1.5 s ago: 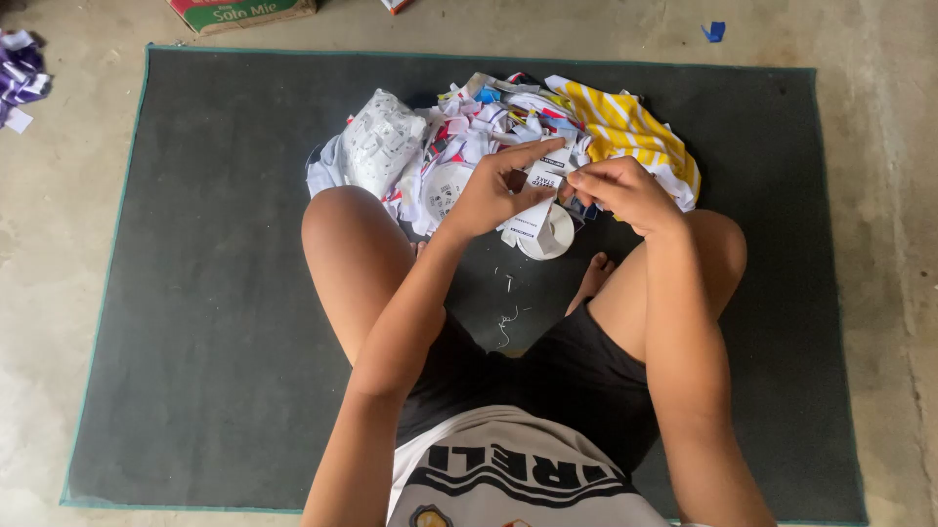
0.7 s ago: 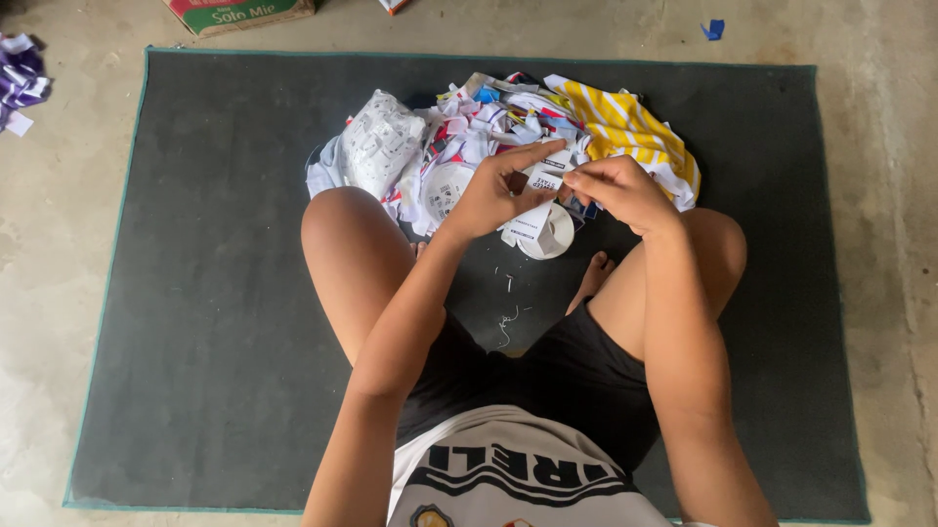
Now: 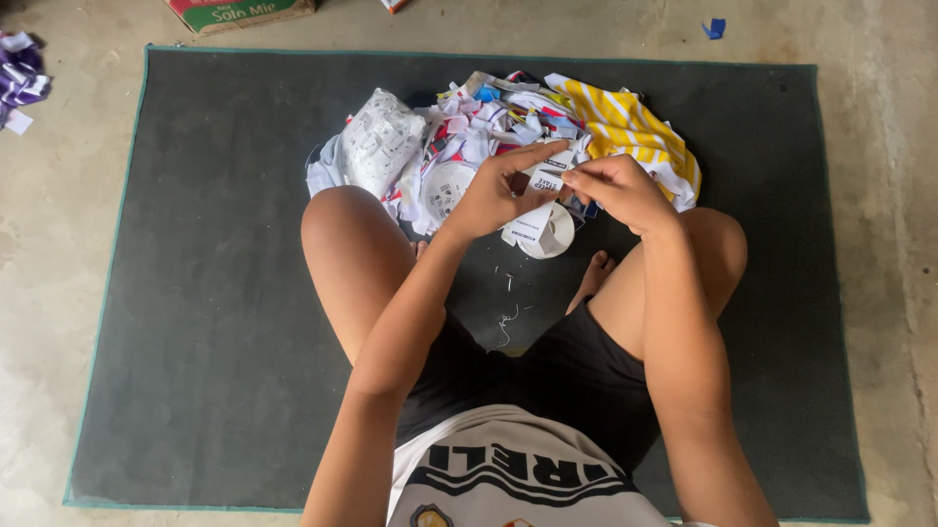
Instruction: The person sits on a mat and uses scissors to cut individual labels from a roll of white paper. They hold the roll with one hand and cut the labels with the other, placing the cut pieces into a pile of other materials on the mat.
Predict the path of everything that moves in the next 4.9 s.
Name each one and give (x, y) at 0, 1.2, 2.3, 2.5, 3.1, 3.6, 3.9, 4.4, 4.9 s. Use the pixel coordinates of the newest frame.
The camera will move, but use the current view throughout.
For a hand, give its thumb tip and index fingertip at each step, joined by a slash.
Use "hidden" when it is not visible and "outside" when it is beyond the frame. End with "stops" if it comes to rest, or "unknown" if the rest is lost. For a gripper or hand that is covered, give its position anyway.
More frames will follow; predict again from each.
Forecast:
small scissors with red and green handles: (572, 174) (676, 122) (718, 152) (720, 148) (701, 147) (649, 150) (614, 158) (593, 151) (605, 146)
white printed label strip from the roll: (548, 177) (604, 144) (631, 147) (631, 151) (618, 150) (580, 157) (550, 167) (536, 174) (549, 184)
cut white label: hidden (544, 242) (448, 185) (460, 194) (453, 189) (453, 189) hidden hidden hidden
left hand: (555, 194)/(566, 143) (572, 222)/(592, 181) (448, 185)/(447, 184) (448, 195)/(445, 196) (443, 203)/(425, 191) (541, 107)/(547, 83) (561, 139)/(556, 97) (535, 173)/(532, 128) (553, 195)/(563, 146)
right hand: (568, 174)/(577, 197) (666, 118)/(629, 98) (695, 152)/(663, 125) (696, 150)/(662, 124) (676, 152)/(644, 129) (616, 157)/(590, 137) (581, 162)/(611, 186) (561, 156)/(598, 175) (575, 152)/(572, 161)

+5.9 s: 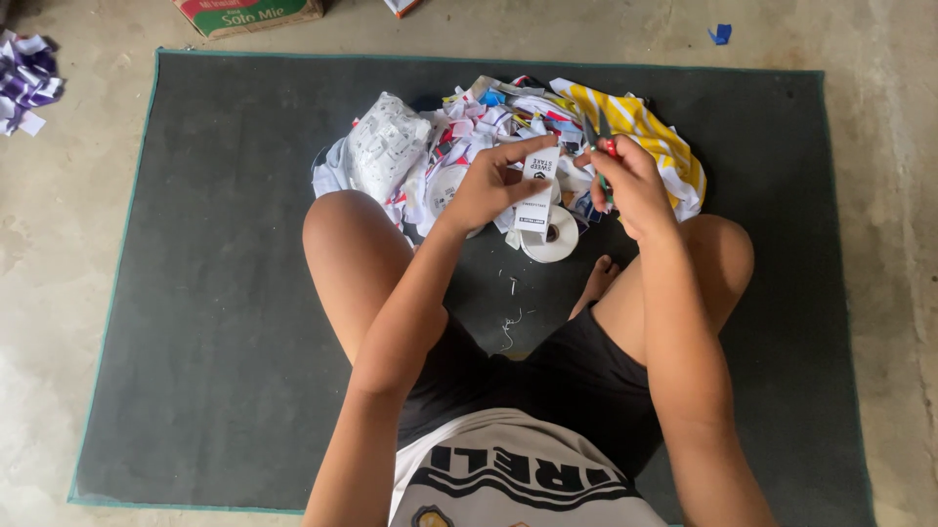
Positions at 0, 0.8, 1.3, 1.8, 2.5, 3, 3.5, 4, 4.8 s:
small scissors with red and green handles: (602, 146) (586, 168) (580, 171) (576, 170) (576, 169) (572, 169) (570, 169) (570, 169) (607, 153)
white printed label strip from the roll: (538, 184) (542, 181) (548, 184) (548, 183) (548, 184) (549, 183) (551, 183) (551, 184) (547, 144)
left hand: (546, 183)/(555, 136) (552, 185)/(560, 129) (555, 194)/(565, 138) (555, 198)/(566, 142) (556, 198)/(567, 142) (556, 200)/(566, 138) (557, 203)/(568, 143) (558, 203)/(568, 143) (549, 192)/(553, 124)
right hand: (595, 151)/(592, 153) (569, 172)/(595, 181) (579, 176)/(588, 184) (578, 178)/(589, 186) (577, 178)/(587, 187) (576, 178)/(587, 187) (573, 179)/(582, 185) (575, 179)/(582, 185) (575, 169)/(583, 140)

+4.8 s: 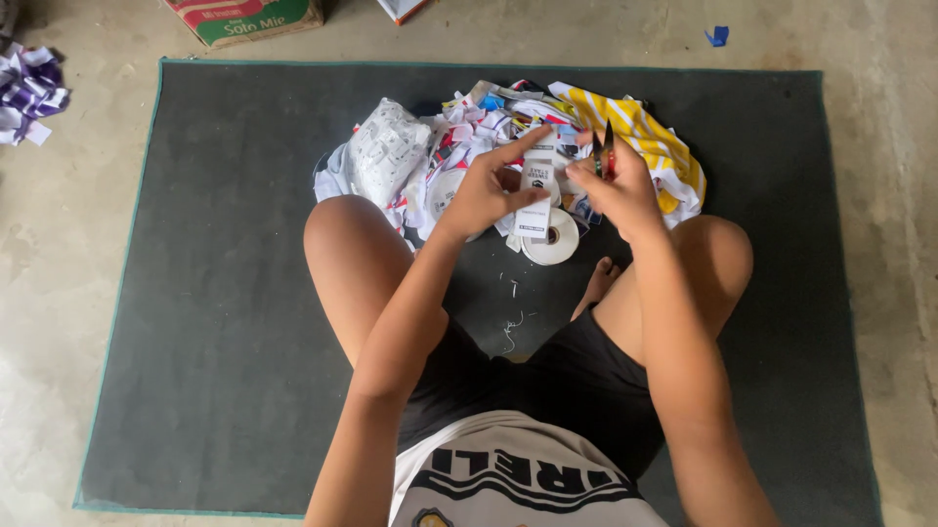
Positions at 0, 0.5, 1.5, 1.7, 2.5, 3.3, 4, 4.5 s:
small scissors with red and green handles: (604, 155) (697, 136) (666, 147) (664, 149) (625, 159) (608, 164) (613, 153) (590, 169)
white printed label strip from the roll: (544, 146) (608, 154) (591, 155) (591, 155) (572, 164) (558, 182) (543, 185) (543, 182)
cut white label: (535, 201) (524, 246) (447, 201) (466, 203) hidden hidden hidden hidden
left hand: (546, 195)/(549, 127) (541, 239)/(570, 200) (449, 202)/(446, 198) (451, 195)/(445, 193) (559, 155)/(561, 93) (558, 213)/(548, 132) (549, 202)/(551, 139) (545, 210)/(538, 123)
right hand: (572, 171)/(580, 143) (663, 129)/(644, 101) (623, 144)/(611, 116) (623, 143)/(607, 119) (587, 159)/(571, 136) (577, 162)/(568, 144) (582, 155)/(582, 154) (562, 169)/(589, 179)

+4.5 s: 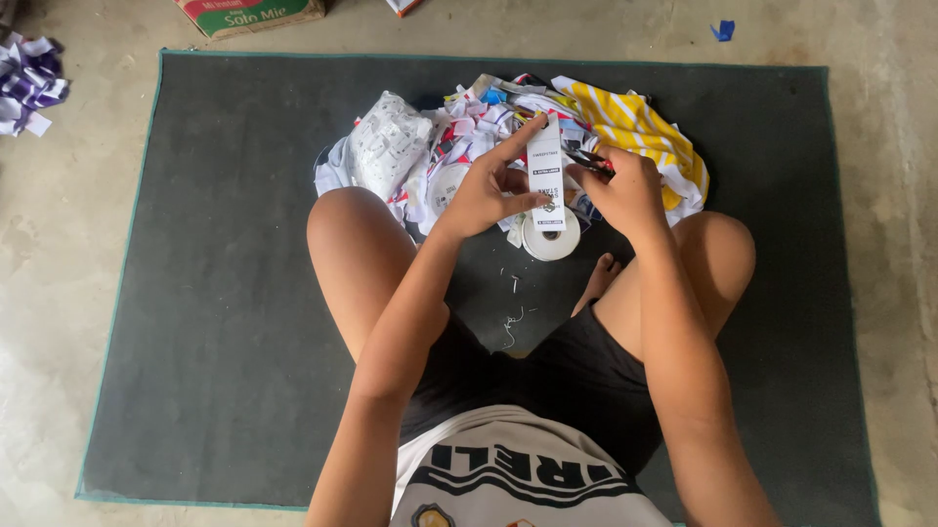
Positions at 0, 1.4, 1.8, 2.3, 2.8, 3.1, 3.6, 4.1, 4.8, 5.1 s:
small scissors with red and green handles: (594, 162) (618, 151) (620, 151) (622, 149) (614, 152) (629, 147) (651, 137) (647, 138) (663, 137) (669, 134)
white printed label strip from the roll: (547, 176) (560, 169) (561, 175) (560, 176) (561, 172) (567, 181) (574, 182) (568, 193) (576, 180) (578, 176)
left hand: (548, 204)/(542, 116) (549, 208)/(547, 120) (548, 204)/(547, 121) (544, 199)/(545, 125) (548, 208)/(554, 127) (553, 220)/(563, 125) (543, 233)/(568, 153) (535, 255)/(569, 227) (534, 232)/(556, 216) (534, 224)/(548, 213)
right hand: (566, 162)/(592, 173) (578, 158)/(579, 155) (579, 154)/(582, 153) (579, 155)/(580, 154) (574, 161)/(575, 158) (586, 154)/(588, 152) (610, 138)/(611, 143) (605, 136)/(615, 155) (620, 126)/(630, 146) (625, 124)/(637, 145)

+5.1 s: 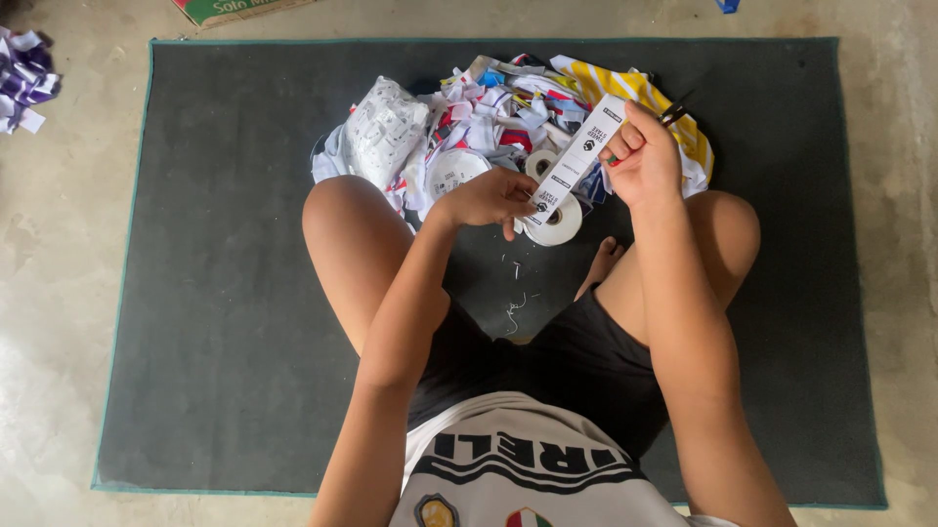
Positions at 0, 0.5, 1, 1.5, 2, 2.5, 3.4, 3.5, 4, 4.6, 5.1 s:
small scissors with red and green handles: (671, 113) (676, 115) (676, 117) (676, 116) (678, 116) (679, 117) (678, 112) (673, 111) (595, 132) (618, 128) (633, 153)
white printed label strip from the roll: (577, 160) (579, 144) (578, 143) (578, 145) (578, 147) (579, 147) (582, 131) (581, 128) (543, 167) (559, 160) (574, 142)
left hand: (533, 210)/(547, 199) (524, 186)/(530, 175) (526, 179)/(526, 181) (527, 181)/(530, 184) (517, 187)/(529, 188) (517, 187)/(530, 188) (520, 170)/(529, 168) (522, 167)/(531, 167) (523, 167)/(531, 152) (536, 186)/(550, 160) (469, 195)/(466, 191)
right hand: (625, 103)/(638, 125) (636, 98)/(649, 124) (639, 101)/(649, 117) (638, 103)/(646, 112) (639, 101)/(649, 117) (641, 100)/(652, 120) (640, 103)/(643, 106) (634, 104)/(640, 104) (561, 135)/(562, 131) (571, 132)/(579, 114) (593, 133)/(597, 112)

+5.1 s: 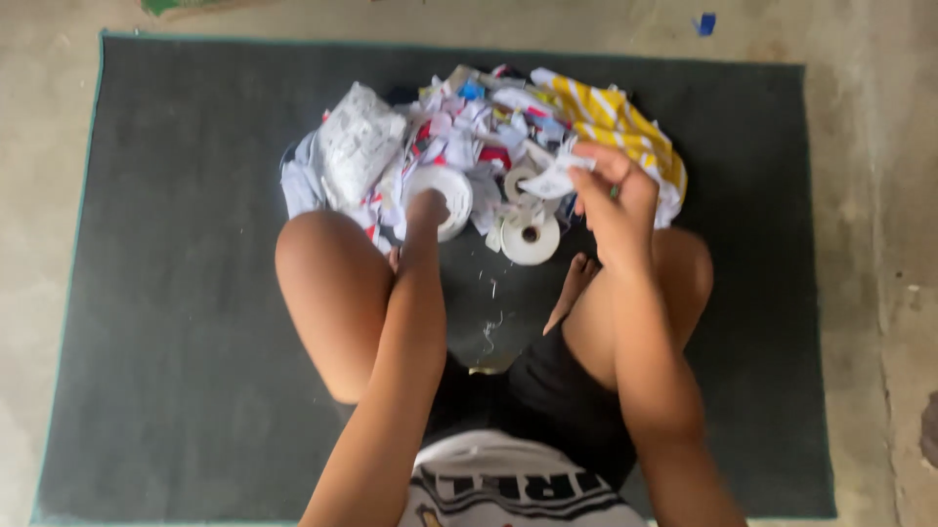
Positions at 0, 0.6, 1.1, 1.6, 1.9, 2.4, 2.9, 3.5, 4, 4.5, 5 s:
small scissors with red and green handles: (616, 190) (638, 194) (637, 193) (643, 188) (653, 177) (610, 187) (598, 164) (597, 177) (605, 163) (599, 165) (596, 170)
white printed label strip from the roll: (557, 176) (564, 182) (563, 181) (567, 178) (574, 177) (562, 182) (558, 180) (553, 199) (555, 185) (562, 179) (552, 183)
cut white label: hidden hidden hidden hidden hidden (482, 122) (502, 146) (531, 180) (521, 169) (475, 167) (434, 198)
left hand: (446, 206)/(444, 201) (447, 225)/(449, 219) (441, 228)/(439, 219) (441, 219)/(438, 215) (438, 190)/(439, 185) (492, 119)/(489, 115) (542, 201)/(545, 158) (535, 188)/(530, 182) (517, 169)/(518, 171) (466, 170)/(457, 168) (429, 188)/(423, 188)
right hand: (577, 168)/(581, 147) (577, 180)/(582, 162) (580, 179)/(585, 162) (585, 176)/(592, 156) (591, 170)/(595, 147) (576, 170)/(572, 162) (554, 151)/(557, 152) (552, 178)/(555, 178) (560, 163)/(564, 169) (561, 157)/(564, 156) (554, 162)/(554, 160)

